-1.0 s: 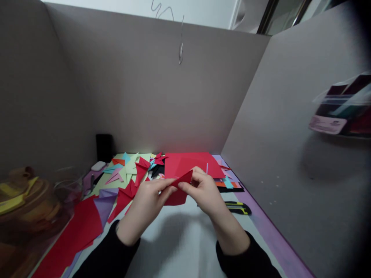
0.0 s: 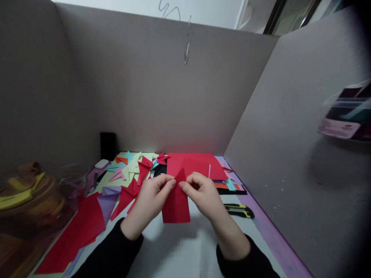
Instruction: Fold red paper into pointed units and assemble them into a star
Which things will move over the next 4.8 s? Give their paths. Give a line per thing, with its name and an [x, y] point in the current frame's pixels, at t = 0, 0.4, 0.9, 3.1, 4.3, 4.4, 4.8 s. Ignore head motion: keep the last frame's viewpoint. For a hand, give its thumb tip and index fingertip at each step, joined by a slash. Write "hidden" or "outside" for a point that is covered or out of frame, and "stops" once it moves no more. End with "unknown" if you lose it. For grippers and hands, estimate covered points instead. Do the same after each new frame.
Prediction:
red origami paper: [176, 199] [160, 186] [171, 188] [144, 183] [174, 204] [177, 206] [171, 206]
left hand: [175, 181]/[178, 186] [156, 167]/[157, 172] [165, 173]/[167, 177] [135, 164]/[133, 170] [160, 211]/[161, 217] [164, 213]/[163, 211] [162, 219]/[161, 211]
right hand: [181, 182]/[191, 191] [172, 190]/[178, 199] [184, 178]/[182, 177] [194, 254]/[197, 224] [187, 208]/[180, 205] [180, 213]/[178, 206] [179, 223]/[185, 199]

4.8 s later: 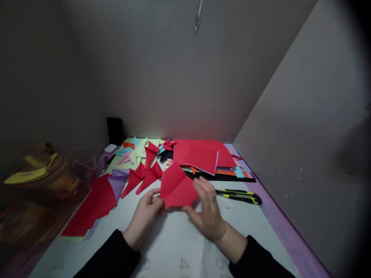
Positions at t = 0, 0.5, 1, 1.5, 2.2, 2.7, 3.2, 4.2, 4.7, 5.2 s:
red origami paper: [177, 188] [178, 198] [179, 203] [177, 203] [175, 202] [174, 202] [173, 200] [178, 201] stops
left hand: [168, 199]/[166, 193] [161, 220]/[171, 210] [172, 248]/[179, 235] [174, 241]/[177, 242] [178, 232]/[188, 225] [185, 230]/[188, 230] [183, 231]/[186, 231] [172, 221]/[187, 222] [173, 220]/[189, 215] [173, 222]/[188, 217]
right hand: [184, 204]/[191, 183] [178, 223]/[169, 214] [192, 223]/[180, 220] [188, 201]/[189, 206] [184, 195]/[184, 199] [181, 195]/[180, 197] [181, 195]/[181, 196] [204, 238]/[193, 241] [205, 241]/[194, 246] [208, 246]/[197, 249]

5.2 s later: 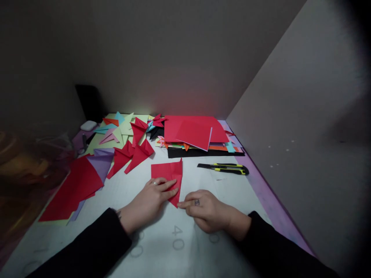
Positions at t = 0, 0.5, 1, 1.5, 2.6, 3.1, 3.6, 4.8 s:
right hand: [198, 215]/[188, 219] [196, 214]/[189, 219] [193, 215]/[188, 219] [193, 207]/[177, 205] [173, 171]/[172, 171] [173, 171]/[173, 173] [178, 172]/[172, 170] [191, 193]/[177, 192]

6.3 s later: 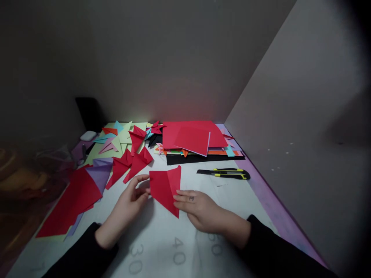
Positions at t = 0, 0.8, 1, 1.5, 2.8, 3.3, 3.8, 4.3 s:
left hand: [149, 191]/[152, 178] [164, 196]/[162, 200] [166, 192]/[164, 196] [166, 192]/[163, 193] [166, 186]/[163, 189] [167, 186]/[165, 185] [167, 187]/[163, 184] [161, 207]/[170, 196]
right hand: [189, 210]/[174, 206] [189, 222]/[175, 226] [188, 220]/[174, 224] [187, 220]/[172, 218] [193, 226]/[176, 226] [188, 231]/[182, 232] [184, 235]/[169, 230] [183, 256]/[170, 233]

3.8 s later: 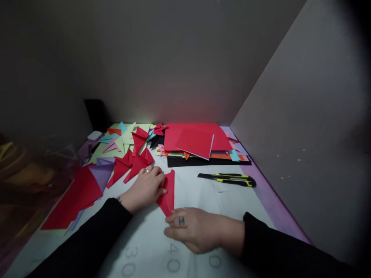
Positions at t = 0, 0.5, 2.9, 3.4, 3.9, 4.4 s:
left hand: [166, 189]/[162, 186] [157, 210]/[166, 199] [189, 268]/[185, 215] [160, 208]/[153, 183] [167, 223]/[176, 203] [164, 204]/[167, 185]
right hand: [179, 241]/[165, 235] [176, 264]/[166, 238] unknown

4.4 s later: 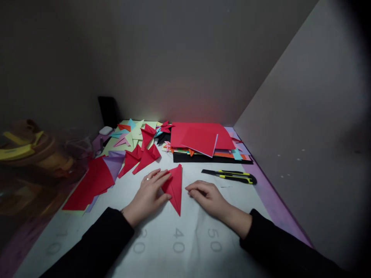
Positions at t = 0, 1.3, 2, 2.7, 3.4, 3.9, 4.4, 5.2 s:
red origami paper: [174, 186] [173, 170] [166, 170] [173, 171] [169, 165] [166, 158] [189, 170] [190, 165]
left hand: [170, 194]/[173, 178] [176, 172]/[172, 166] [173, 173]/[170, 172] [179, 179]/[177, 174] [173, 173]/[171, 172] [169, 168]/[165, 169] [171, 169]/[174, 170] [176, 180]/[178, 178]
right hand: [191, 193]/[185, 192] [178, 182]/[179, 175] [176, 185]/[179, 184] [179, 181]/[181, 182] [173, 186]/[178, 193] [171, 190]/[173, 187] [181, 175]/[182, 177] [182, 170]/[183, 177]

